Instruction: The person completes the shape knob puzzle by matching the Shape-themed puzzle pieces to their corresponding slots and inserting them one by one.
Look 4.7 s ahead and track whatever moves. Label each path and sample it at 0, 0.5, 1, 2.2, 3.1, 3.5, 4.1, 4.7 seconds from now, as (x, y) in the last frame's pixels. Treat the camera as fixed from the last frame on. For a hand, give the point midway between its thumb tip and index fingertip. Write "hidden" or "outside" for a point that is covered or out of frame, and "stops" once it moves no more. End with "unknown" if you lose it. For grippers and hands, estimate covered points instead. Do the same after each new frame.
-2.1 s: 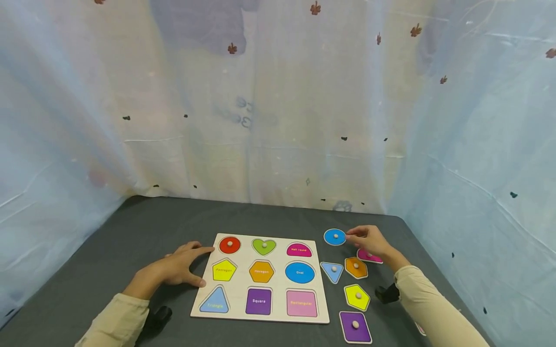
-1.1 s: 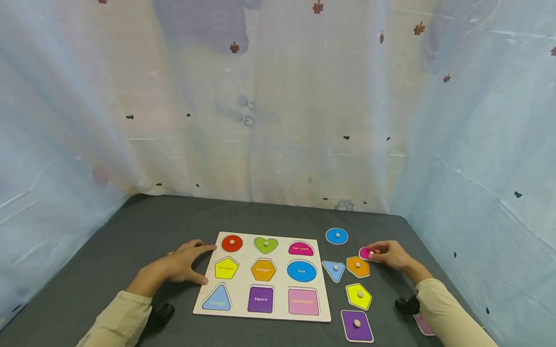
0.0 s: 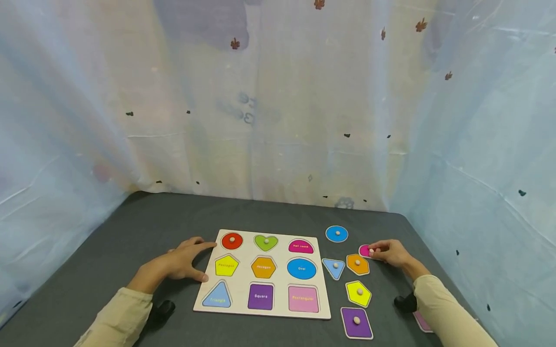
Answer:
magenta semicircle puzzle piece: (372, 252) (371, 252) (369, 247) (348, 242) (330, 239) (323, 240) (311, 243) (302, 244)
right hand: (368, 253) (368, 253) (366, 248) (344, 243) (326, 239) (318, 242) (307, 244) (298, 245)

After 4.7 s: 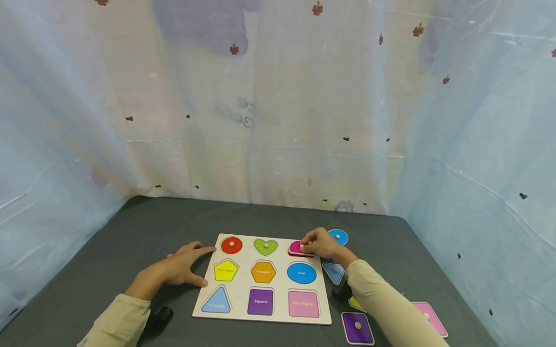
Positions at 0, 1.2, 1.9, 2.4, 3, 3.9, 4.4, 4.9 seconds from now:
right hand: (297, 248) (296, 251) (296, 251) (296, 252) (296, 252) (306, 246) (322, 258) (338, 274)

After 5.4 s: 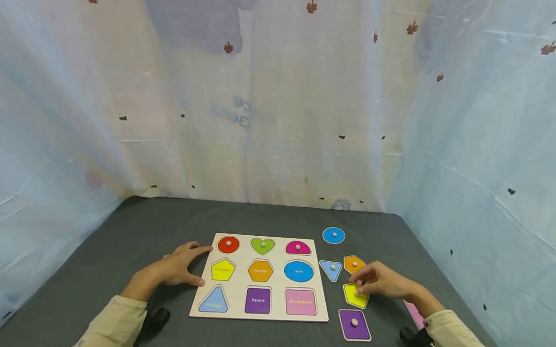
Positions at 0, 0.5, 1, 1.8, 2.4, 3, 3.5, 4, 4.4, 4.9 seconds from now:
yellow pentagon puzzle piece: (355, 295) (357, 295) (357, 294) (355, 294) (346, 289) (332, 284) (315, 280) (301, 277) (291, 275) (279, 274)
right hand: (352, 288) (354, 294) (355, 296) (354, 295) (342, 289) (328, 283) (312, 279) (297, 277) (287, 276) (276, 275)

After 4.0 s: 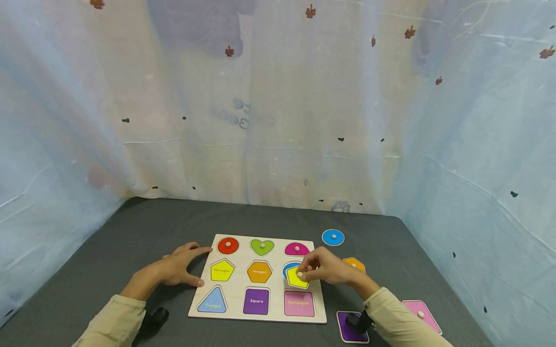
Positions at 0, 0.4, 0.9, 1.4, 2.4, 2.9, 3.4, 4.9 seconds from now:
yellow pentagon puzzle piece: (298, 277) (288, 275) (277, 274) (265, 271) (250, 267) (241, 268) (230, 269) (221, 269)
right hand: (296, 278) (286, 276) (274, 276) (263, 271) (247, 268) (237, 269) (227, 270) (218, 270)

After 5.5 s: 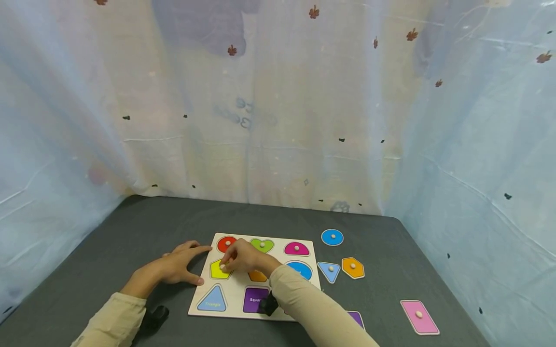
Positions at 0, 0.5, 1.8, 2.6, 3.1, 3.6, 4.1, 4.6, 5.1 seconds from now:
right hand: (217, 270) (217, 271) (240, 256) (272, 259) (298, 260) (316, 257) (336, 257) (347, 265) (349, 268)

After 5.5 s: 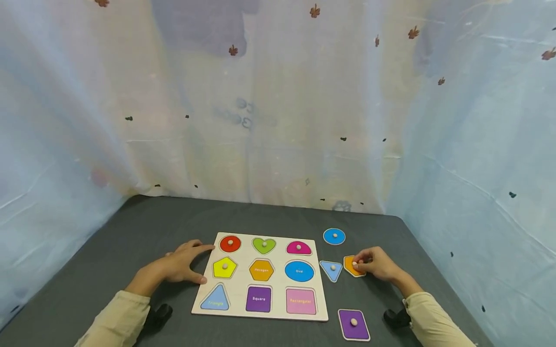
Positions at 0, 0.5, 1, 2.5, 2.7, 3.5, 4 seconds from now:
orange hexagon puzzle piece: (354, 266) (345, 255) (327, 250) (290, 258) (286, 258) (271, 263) (263, 265)
right hand: (350, 266) (342, 256) (322, 250) (284, 257) (280, 257) (266, 262) (259, 265)

